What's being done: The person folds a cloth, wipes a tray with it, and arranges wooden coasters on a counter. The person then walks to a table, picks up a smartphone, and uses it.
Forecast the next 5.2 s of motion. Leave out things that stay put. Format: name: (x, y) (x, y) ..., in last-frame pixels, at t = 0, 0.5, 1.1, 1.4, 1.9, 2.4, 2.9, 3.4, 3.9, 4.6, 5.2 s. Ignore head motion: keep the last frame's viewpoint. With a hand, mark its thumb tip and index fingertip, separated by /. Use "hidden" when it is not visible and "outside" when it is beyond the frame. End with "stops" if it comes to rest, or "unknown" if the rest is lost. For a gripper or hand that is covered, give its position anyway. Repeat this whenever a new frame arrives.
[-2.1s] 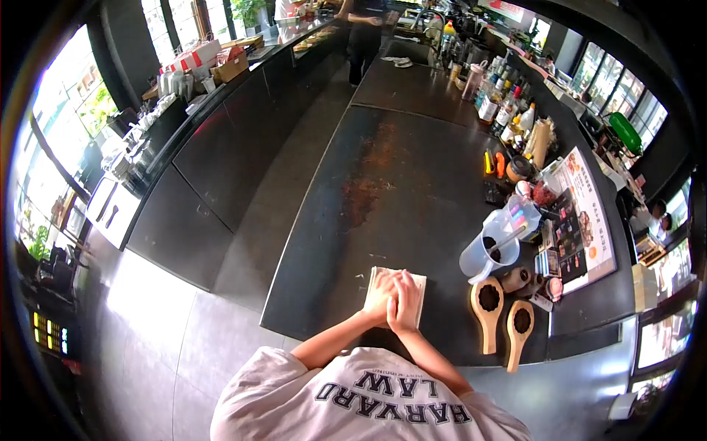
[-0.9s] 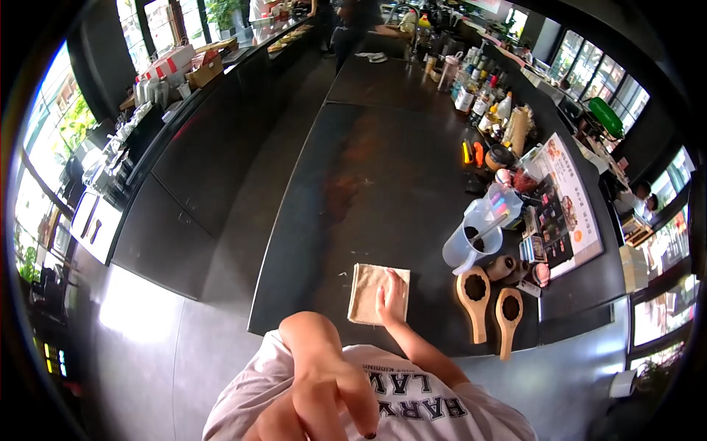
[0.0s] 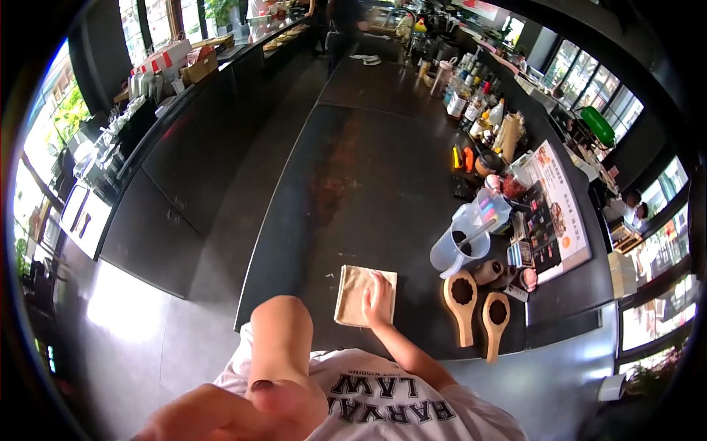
left hand: outside outside (381, 296)/(382, 269) (383, 302)/(390, 281) (383, 301)/(388, 283) (381, 301)/(389, 280) (382, 302)/(389, 284) (381, 303)/(387, 286) (381, 302)/(387, 287) (379, 301)/(384, 287) (386, 304)/(379, 309)
right hand: (368, 289)/(372, 272) (367, 291)/(371, 274) (393, 271)/(390, 261) (365, 285)/(362, 282) (386, 276)/(382, 272) (389, 274)/(389, 276) (388, 275)/(386, 277) (385, 275)/(385, 276) (381, 278)/(381, 277) (381, 278)/(381, 277) (379, 284)/(381, 296)

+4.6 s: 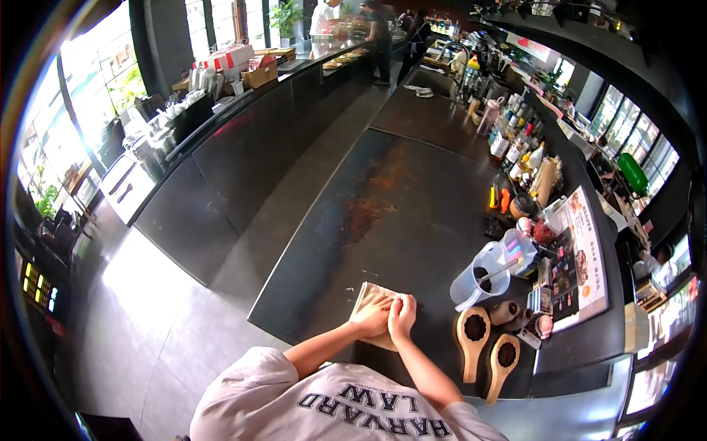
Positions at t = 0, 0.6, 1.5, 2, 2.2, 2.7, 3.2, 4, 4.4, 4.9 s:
left hand: (392, 321)/(399, 309) (396, 324)/(389, 328) (373, 298)/(385, 301) (313, 348)/(321, 342) (250, 319)/(256, 312) (128, 309)/(131, 305) (95, 267)/(95, 266) (89, 236)/(90, 237) (94, 214)/(95, 214) (98, 183)/(99, 179)
right hand: (397, 300)/(398, 299) (395, 304)/(394, 316) (378, 323)/(379, 322) (303, 351)/(315, 354) (248, 326)/(258, 327) (121, 308)/(123, 305) (94, 252)/(94, 251) (57, 230)/(58, 235) (67, 209)/(70, 211) (109, 178)/(111, 172)

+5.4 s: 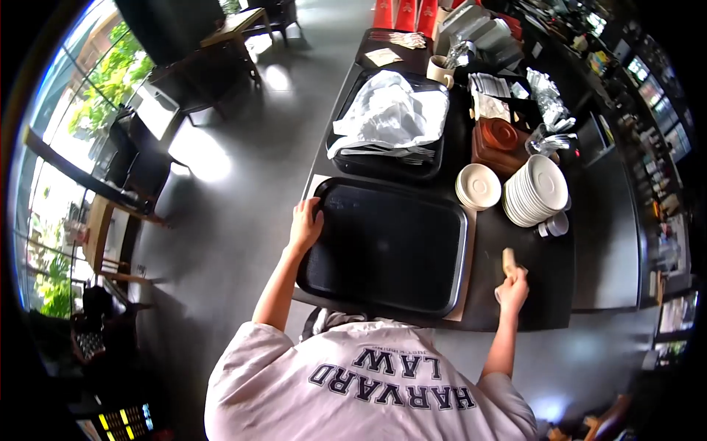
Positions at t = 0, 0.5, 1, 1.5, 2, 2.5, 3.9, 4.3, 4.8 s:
tan cleaning cloth: (509, 265) (413, 267) (415, 252) (391, 243) (336, 231) (434, 274) (413, 212) (437, 254) (407, 265)
left hand: (319, 214)/(317, 200) (314, 221)/(313, 193) (320, 219)/(311, 193) (312, 215)/(310, 194) (302, 212)/(307, 195) (306, 214)/(306, 196) (305, 220)/(307, 194) (307, 221)/(307, 196) (305, 242)/(301, 221)
right hand: (509, 279)/(514, 270) (403, 267)/(424, 248) (390, 238)/(420, 223) (370, 228)/(381, 211) (312, 239)/(308, 216) (427, 267)/(441, 249) (390, 215)/(390, 195) (430, 261)/(437, 241) (385, 266)/(391, 247)

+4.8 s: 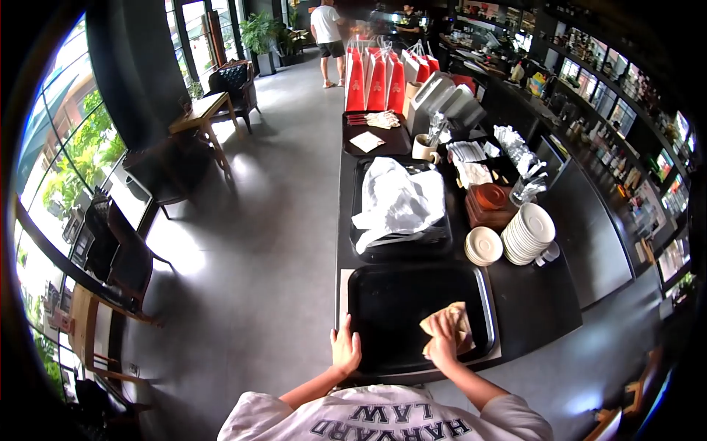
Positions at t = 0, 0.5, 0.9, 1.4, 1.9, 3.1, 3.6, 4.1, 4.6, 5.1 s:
tan cleaning cloth: (450, 327) (379, 323) (412, 340) (466, 322) (369, 322) (377, 329) (510, 320) (538, 317) stops
left hand: (357, 335)/(348, 316) (347, 333)/(342, 318) (353, 336)/(350, 321) (353, 333)/(350, 321) (348, 337)/(351, 320) (362, 335)/(361, 321) (471, 309)/(467, 290) (465, 231)/(457, 230) (464, 225)/(468, 226) (465, 222)/(477, 226)
right hand: (432, 334)/(433, 318) (359, 342)/(354, 336) (412, 363)/(411, 361) (462, 331)/(464, 332) (368, 340)/(369, 343) (385, 338)/(383, 334) (542, 316)/(530, 308) (536, 294)/(535, 283) (507, 249)/(502, 246) (505, 244)/(500, 242)

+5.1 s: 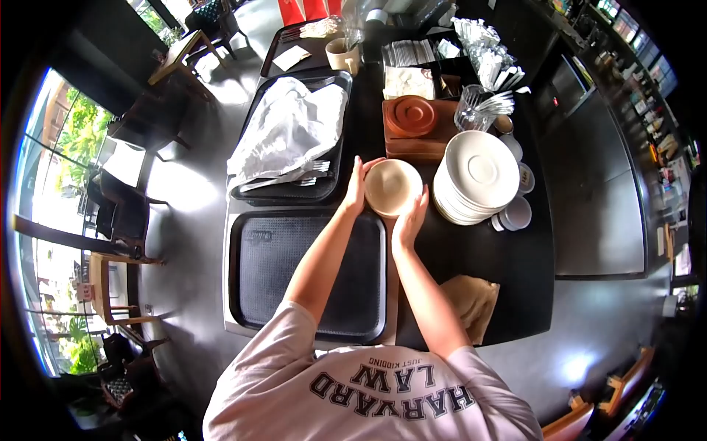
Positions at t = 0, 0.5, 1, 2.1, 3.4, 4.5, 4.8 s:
stack of round wooden coasters: (411, 116) (411, 116) (411, 116) (411, 109) (431, 267) (437, 260) (438, 261)
left hand: (357, 156)/(386, 160) (360, 155)/(390, 158) (360, 155)/(389, 158) (417, 134)/(408, 85) (436, 294)/(445, 255) (438, 291)/(451, 249) (439, 286)/(444, 236)
right hand: (419, 194)/(426, 186) (428, 187)/(422, 173) (421, 190)/(430, 176) (450, 297)/(457, 283) (423, 277)/(433, 231) (430, 264)/(439, 231) (456, 260)/(438, 233)

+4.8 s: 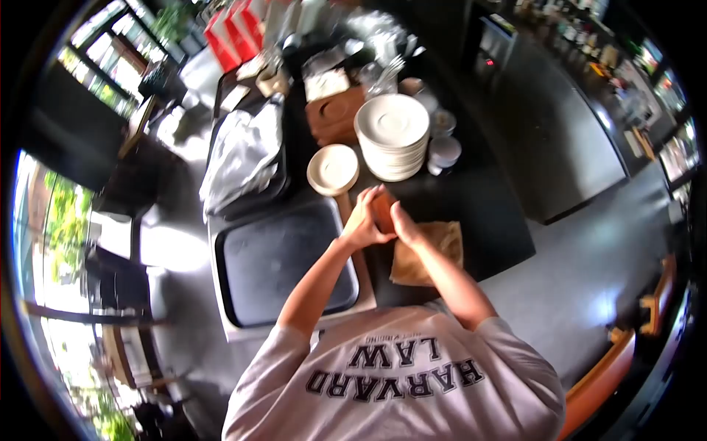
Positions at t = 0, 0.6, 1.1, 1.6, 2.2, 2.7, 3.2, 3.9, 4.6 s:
stack of round wooden coasters: (383, 211) (384, 213) (386, 212) (386, 211) (393, 210) (407, 205) (388, 234) (375, 242) (344, 234)
left hand: (394, 235)/(378, 186) (396, 235)/(375, 187) (396, 233)/(373, 188) (396, 230)/(373, 188) (404, 228)/(372, 186) (380, 241)/(372, 181) (407, 278)/(374, 196) (393, 277)/(359, 214) (325, 244)/(334, 200)
right hand: (396, 203)/(379, 190) (394, 200)/(381, 190) (400, 200)/(382, 192) (377, 220)/(389, 201) (387, 223)/(399, 199) (430, 205)/(406, 197) (410, 230)/(378, 222) (398, 237)/(370, 231) (380, 269)/(397, 195)

